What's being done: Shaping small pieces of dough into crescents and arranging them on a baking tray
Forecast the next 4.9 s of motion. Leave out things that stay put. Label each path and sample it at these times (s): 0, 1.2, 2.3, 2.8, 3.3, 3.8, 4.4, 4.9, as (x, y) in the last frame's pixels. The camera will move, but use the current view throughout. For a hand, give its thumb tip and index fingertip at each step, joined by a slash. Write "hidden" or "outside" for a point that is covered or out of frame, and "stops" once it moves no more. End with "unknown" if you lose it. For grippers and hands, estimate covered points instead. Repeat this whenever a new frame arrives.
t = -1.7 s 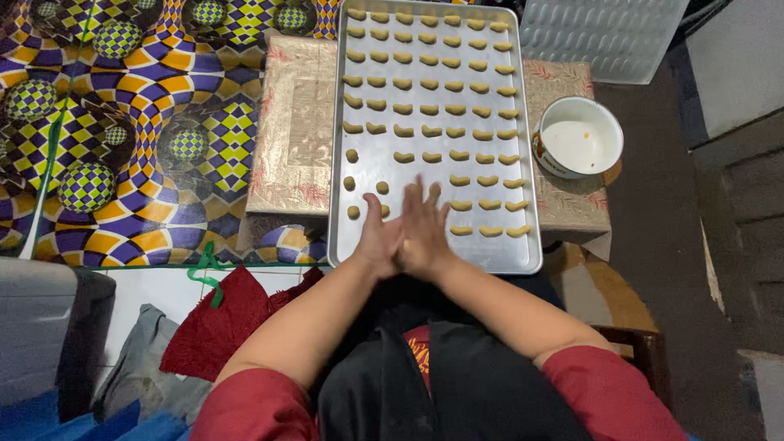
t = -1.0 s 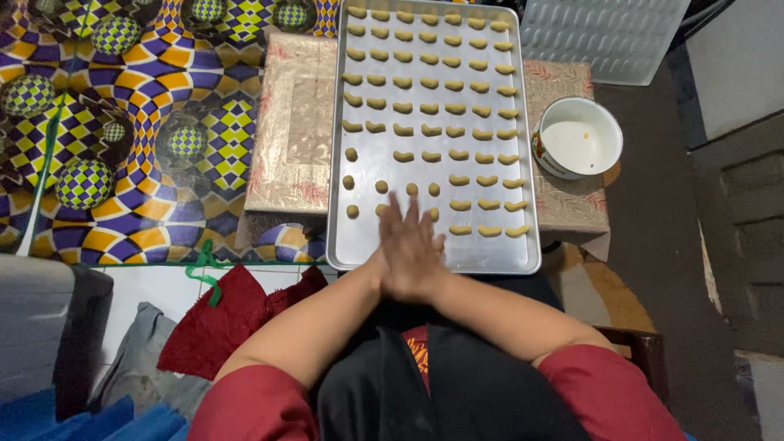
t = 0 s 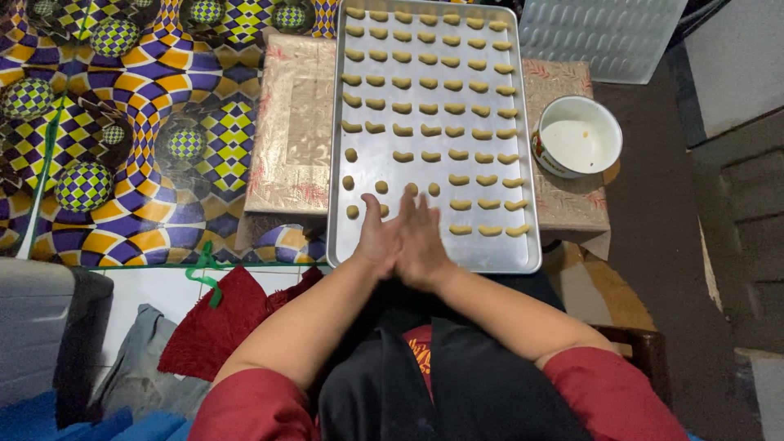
left hand: (359, 187)/(422, 186) (370, 192)/(418, 204) (365, 183)/(436, 197) (377, 202)/(434, 208) (379, 185)/(416, 180) (371, 200)/(425, 203) (359, 191)/(418, 187) (369, 185)/(427, 189)
right hand: (384, 252)/(404, 198) (370, 294)/(387, 215) (394, 226)/(425, 170) (388, 238)/(421, 176) (368, 270)/(403, 191) (372, 294)/(391, 207) (391, 243)/(409, 190) (400, 243)/(415, 182)

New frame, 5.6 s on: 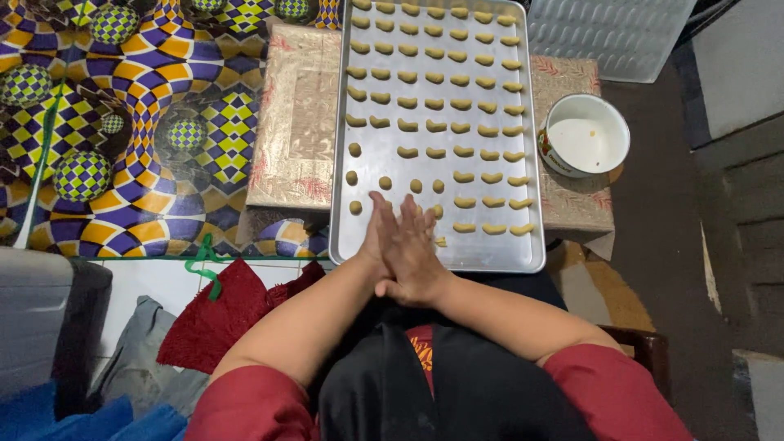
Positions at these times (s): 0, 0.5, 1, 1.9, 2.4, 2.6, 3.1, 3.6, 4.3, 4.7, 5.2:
left hand: (372, 189)/(419, 190) (366, 181)/(422, 189) (362, 179)/(424, 183) (368, 184)/(420, 182) (373, 194)/(420, 192) (370, 192)/(417, 191) (365, 198)/(409, 189) (367, 201)/(405, 187) (367, 193)/(411, 183) (352, 188)/(419, 186) (365, 182)/(395, 187)
right hand: (371, 292)/(387, 205) (375, 270)/(382, 206) (390, 242)/(412, 181) (392, 235)/(409, 184) (402, 219)/(424, 169) (375, 288)/(388, 204) (379, 276)/(397, 198) (386, 224)/(427, 166) (392, 268)/(406, 190) (416, 220)/(415, 198) (401, 237)/(391, 232)

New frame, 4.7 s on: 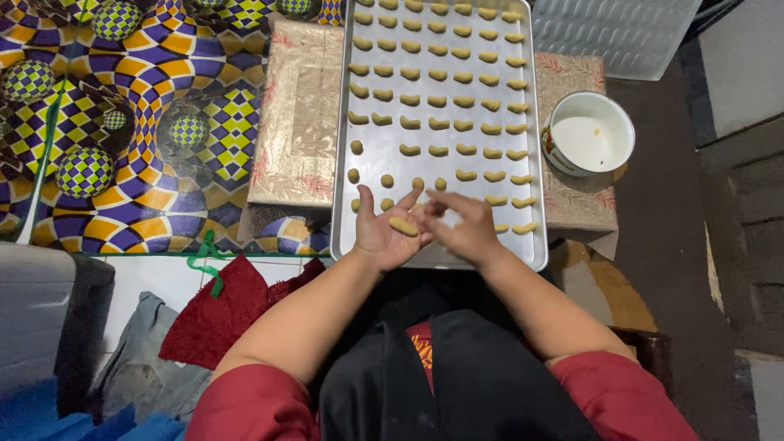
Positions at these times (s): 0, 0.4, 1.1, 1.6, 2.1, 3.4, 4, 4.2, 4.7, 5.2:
small yellow dough piece: (403, 227) (398, 228) (392, 215) (382, 125) (374, 125) (384, 138) stops
small yellow dough piece: (356, 147) (356, 147) (356, 147) (356, 147) (356, 147) (402, 236) hidden hidden hidden hidden
left hand: (355, 186)/(423, 185) (369, 180)/(398, 186) (381, 173)/(394, 190) (385, 169)/(391, 177) (386, 173)/(396, 180) (380, 189)/(418, 196) (369, 184)/(419, 194) (364, 188)/(412, 192) (364, 177)/(417, 188) (360, 177)/(415, 198)
right hand: (419, 220)/(419, 198) (404, 237)/(394, 231) (394, 225)/(391, 217) (389, 141)/(390, 131) (380, 141)/(379, 132) (399, 213)/(395, 191) (387, 233)/(405, 188) (380, 239)/(403, 176) (371, 275)/(392, 199) (377, 239)/(415, 175)

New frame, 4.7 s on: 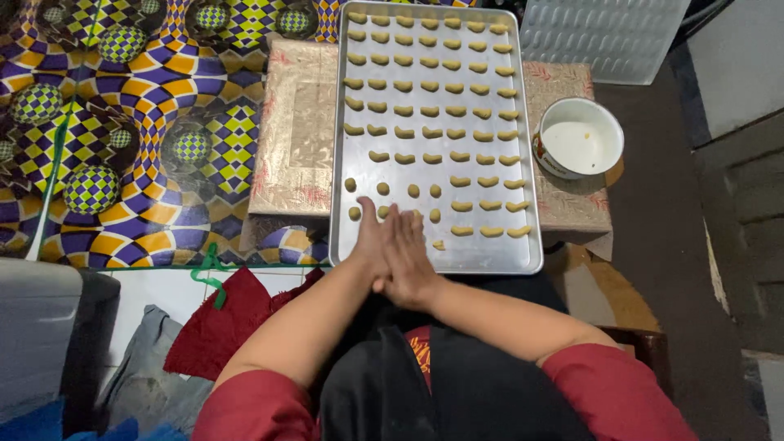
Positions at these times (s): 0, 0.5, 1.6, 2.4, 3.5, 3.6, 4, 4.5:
left hand: (361, 195)/(413, 204) (356, 196)/(411, 215) (356, 208)/(413, 205) (362, 194)/(421, 204) (375, 201)/(415, 215) (367, 197)/(412, 207) (375, 218)/(405, 216) (369, 196)/(414, 203)
right hand: (369, 292)/(388, 217) (375, 256)/(411, 192) (381, 278)/(399, 210) (379, 273)/(402, 209) (368, 260)/(406, 197) (363, 292)/(387, 218) (380, 264)/(400, 207) (375, 283)/(392, 218)

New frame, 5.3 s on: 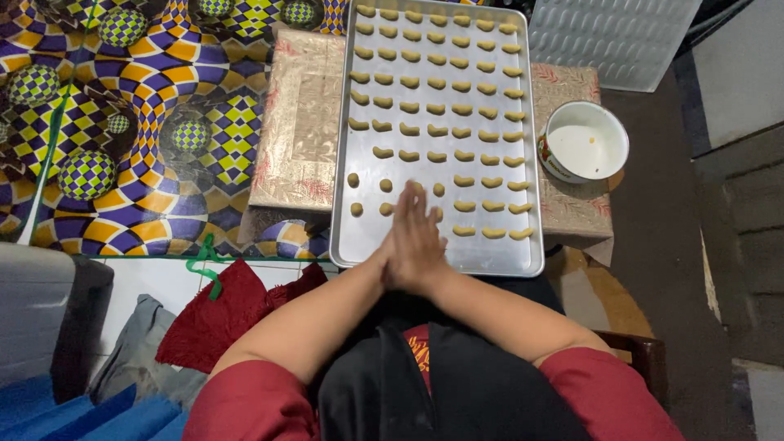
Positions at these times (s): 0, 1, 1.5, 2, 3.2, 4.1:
left hand: (396, 204)/(439, 223) (364, 196)/(424, 203) (371, 188)/(417, 208) (366, 188)/(434, 196) (374, 241)/(396, 201) (377, 188)/(417, 193)
right hand: (373, 255)/(404, 196) (365, 302)/(385, 219) (375, 271)/(400, 207) (392, 245)/(410, 196) (384, 244)/(399, 197) (379, 270)/(392, 208)

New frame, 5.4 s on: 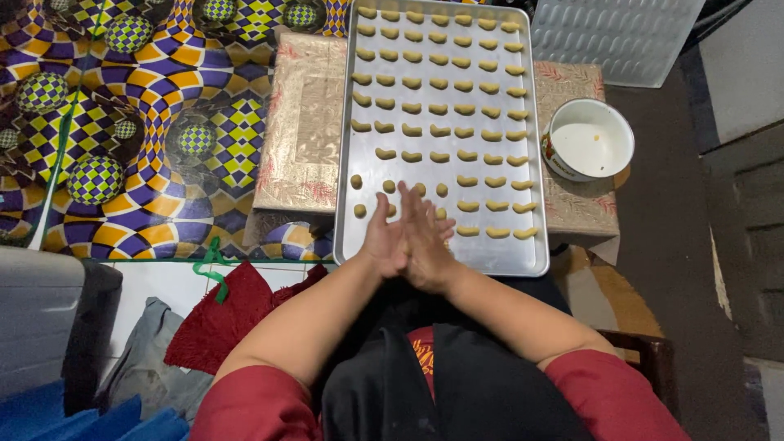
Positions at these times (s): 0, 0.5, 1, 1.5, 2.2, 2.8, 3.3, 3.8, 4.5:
small yellow dough piece: hidden (407, 248) hidden hidden hidden hidden (402, 231) (398, 240) (412, 216)
left hand: (379, 185)/(438, 197) (369, 184)/(425, 187) (378, 194)/(425, 194) (379, 197)/(417, 198) (377, 197)/(415, 193) (379, 185)/(426, 187) (358, 189)/(422, 191) (393, 195)/(400, 196) (376, 193)/(398, 211)
right hand: (387, 265)/(405, 191) (399, 247)/(404, 199) (406, 234)/(424, 181) (391, 244)/(424, 189) (402, 205)/(438, 168) (388, 254)/(413, 190) (410, 239)/(416, 216) (400, 244)/(396, 238) (412, 224)/(413, 211)

